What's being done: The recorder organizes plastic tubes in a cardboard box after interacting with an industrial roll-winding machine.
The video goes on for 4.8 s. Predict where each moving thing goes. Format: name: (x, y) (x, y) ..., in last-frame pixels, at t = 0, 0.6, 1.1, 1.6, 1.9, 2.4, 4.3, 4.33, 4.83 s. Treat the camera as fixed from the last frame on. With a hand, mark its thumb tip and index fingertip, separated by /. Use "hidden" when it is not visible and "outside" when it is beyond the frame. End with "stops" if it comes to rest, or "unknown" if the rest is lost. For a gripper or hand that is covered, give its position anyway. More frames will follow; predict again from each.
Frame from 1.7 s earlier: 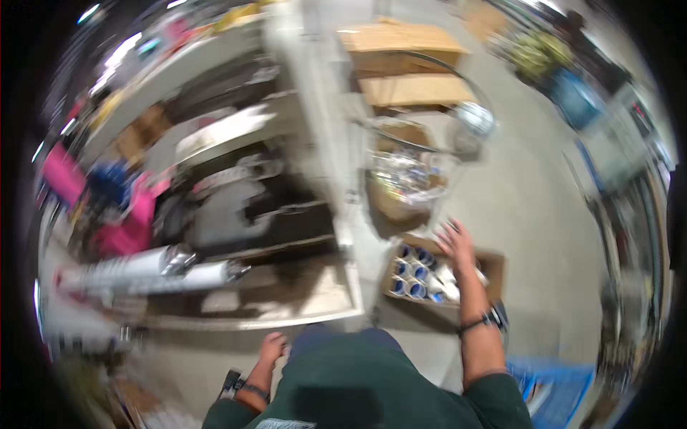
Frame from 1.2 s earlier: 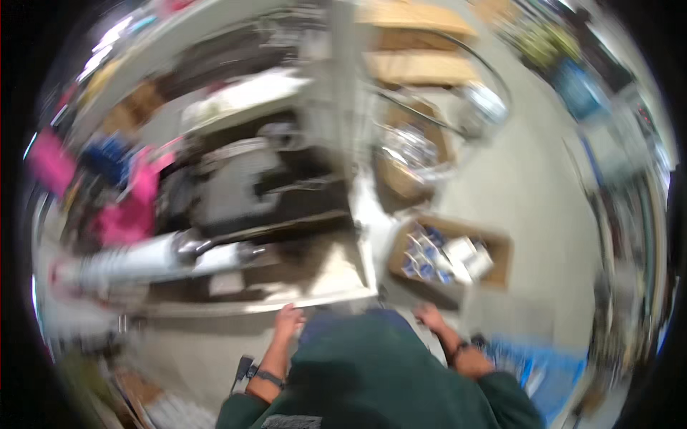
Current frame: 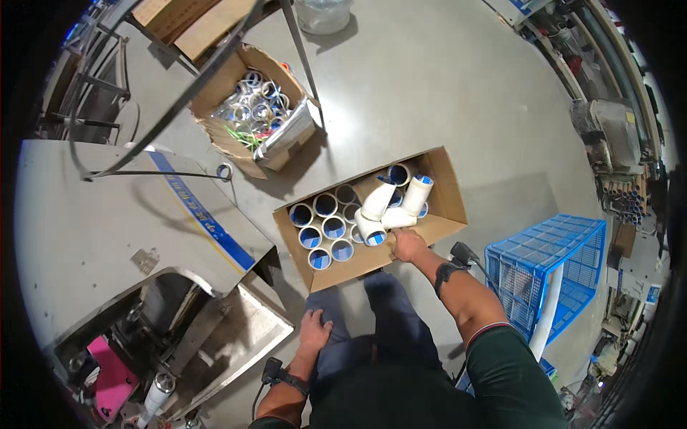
white film roll with blue core: (378, 201) (378, 201) (373, 206) (354, 214) stops
white film roll with blue core: hidden (369, 184) (369, 184) (369, 184) (375, 186) (361, 196) (348, 196) stops
white film roll with blue core: (416, 194) (416, 194) (416, 194) (416, 194) (416, 194) (416, 194) (402, 199) (398, 198) (380, 207)
left hand: (329, 324)/(320, 311) (333, 308)/(325, 294) (331, 305)/(325, 291) stops
right hand: (394, 251)/(395, 235) (379, 234)/(376, 225) (383, 208)/(392, 201) (361, 218)/(361, 218) (366, 200)/(366, 201) (377, 202)/(374, 198) (406, 204)/(410, 202) (401, 205)/(405, 202) (392, 196)/(391, 192)

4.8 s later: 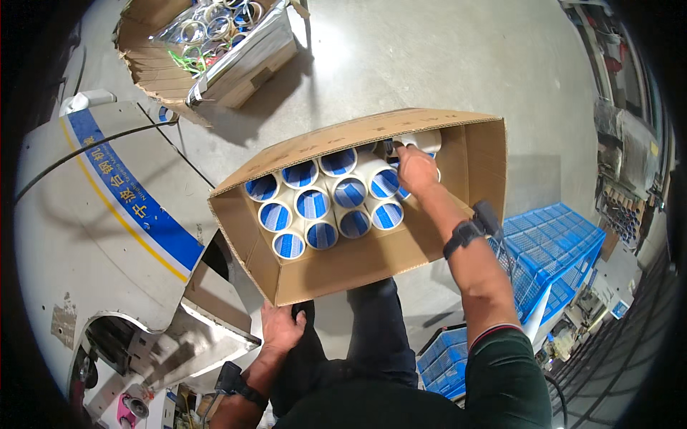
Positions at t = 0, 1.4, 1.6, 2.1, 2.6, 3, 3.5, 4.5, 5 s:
white film roll with blue core: (420, 143) (370, 157) stops
left hand: (301, 315)/(294, 299) (301, 359)/(289, 345) (304, 377)/(292, 366) (282, 387)/(278, 380) (262, 412)/(261, 407) (293, 404)/(293, 405) (214, 424)/(215, 417) unknown
right hand: (401, 165)/(399, 159) (416, 289)/(417, 269) (424, 292)/(419, 271) (268, 412)/(245, 398) unknown

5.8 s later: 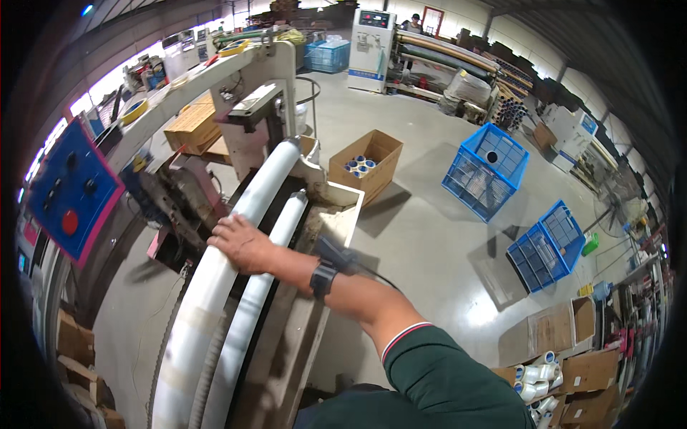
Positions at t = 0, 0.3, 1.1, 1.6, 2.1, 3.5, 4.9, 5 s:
long row of white film rolls: (193, 338) (212, 287) (262, 190) (290, 147) (324, 117) hidden hidden hidden
right hand: (234, 258)/(213, 241) (236, 262)/(214, 242) (313, 132)/(301, 117) (315, 112)/(304, 112) (352, 83)/(342, 86) (406, 128)/(409, 127) (425, 148)/(427, 151) (426, 147)/(428, 150)

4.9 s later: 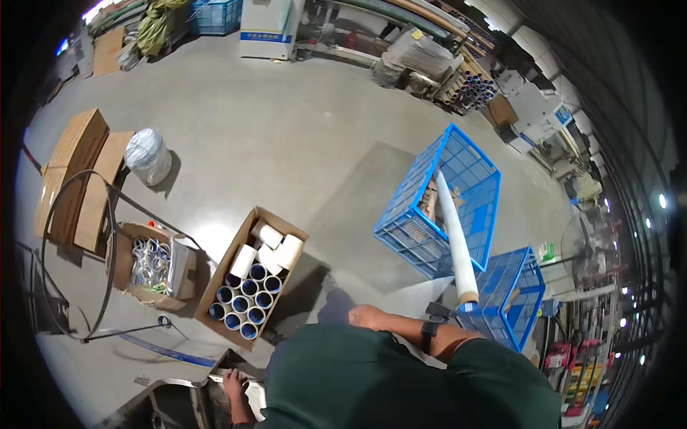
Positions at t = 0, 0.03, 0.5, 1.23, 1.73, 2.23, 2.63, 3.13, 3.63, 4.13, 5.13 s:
white film roll with blue core: (288, 251) (288, 251) (288, 251) (288, 252) (287, 256) (284, 261) (284, 271) (276, 275) (251, 310) stops
left hand: (235, 368)/(233, 367) (237, 372)/(233, 371) (284, 357)/(274, 358) (208, 298)/(195, 293) (201, 298)/(199, 298) stops
right hand: (351, 324)/(356, 322) (353, 322)/(358, 321) (380, 298)/(384, 297) (298, 247)/(292, 242) (294, 261)/(277, 259) (292, 270)/(280, 261) (281, 271)/(268, 263) (286, 268)/(271, 260) (299, 256)/(289, 249) (294, 252)/(295, 251) (269, 245)/(267, 245)

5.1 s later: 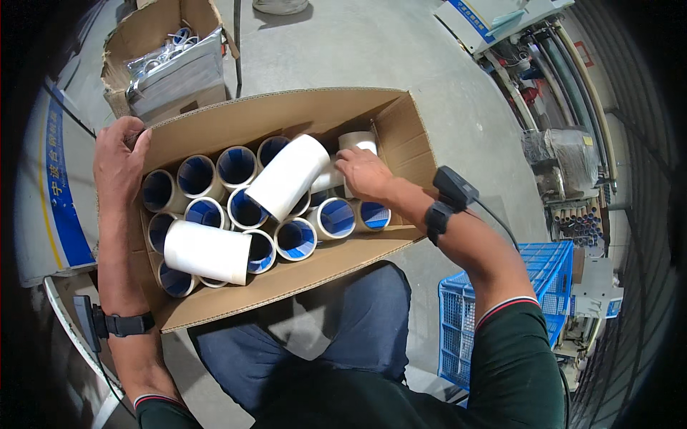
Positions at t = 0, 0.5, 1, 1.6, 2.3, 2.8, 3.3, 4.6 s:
open cardboard box of film rolls: (284, 206) (283, 204) (284, 205) (280, 201) (273, 204) (247, 208) (278, 205) (283, 200)
white film roll with blue core: (208, 252) (208, 252) (208, 252) (208, 252) (208, 252) (208, 252) (206, 265) (339, 128)
white film roll with blue core: (288, 177) (288, 177) (288, 177) (288, 177) (288, 177) (268, 199) (383, 128) (383, 128)
white film roll with blue core: (357, 145) (357, 145) (344, 163) (350, 171) (358, 183) hidden hidden (369, 178)
right hand: (347, 174)/(343, 171) (330, 183)/(334, 184) (352, 170)/(343, 145) (349, 176)/(352, 170) (358, 179)/(357, 171) (281, 175)/(271, 147) (194, 244)/(192, 238) (377, 137)/(373, 126)

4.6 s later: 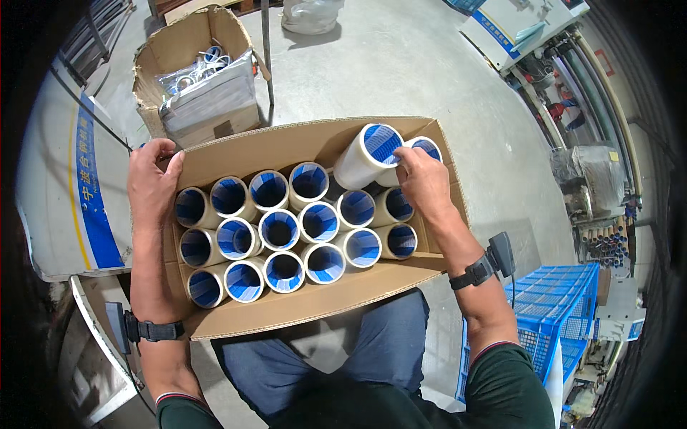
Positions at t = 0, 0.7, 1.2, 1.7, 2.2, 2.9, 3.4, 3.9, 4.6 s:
open cardboard box of film rolls: (311, 225) (308, 228) (307, 228) (306, 227) (304, 227) (304, 228) (307, 225) (305, 225) (311, 203)
white film roll with blue core: (367, 156) (374, 158) (366, 164) (364, 171) (363, 171) (344, 175) stops
white film roll with blue core: (421, 153) (421, 153) (421, 153) (421, 153) (421, 153) (366, 181) (378, 167) (388, 154) (388, 154)
left hand: (178, 156)/(169, 147) (177, 158)/(167, 151) (177, 157)/(168, 147) (179, 156)/(170, 145) (178, 154)/(170, 144) (179, 153)/(170, 144) (180, 153)/(171, 144) (167, 157)/(156, 140) (167, 269)/(164, 243)
right hand: (404, 165)/(399, 155) (407, 180)/(411, 165) (390, 191)/(394, 180) (376, 197)/(388, 193) (367, 190)/(372, 189) (390, 207)/(376, 169) (401, 158)/(395, 144) (449, 194)/(459, 174) (442, 156)/(449, 151)

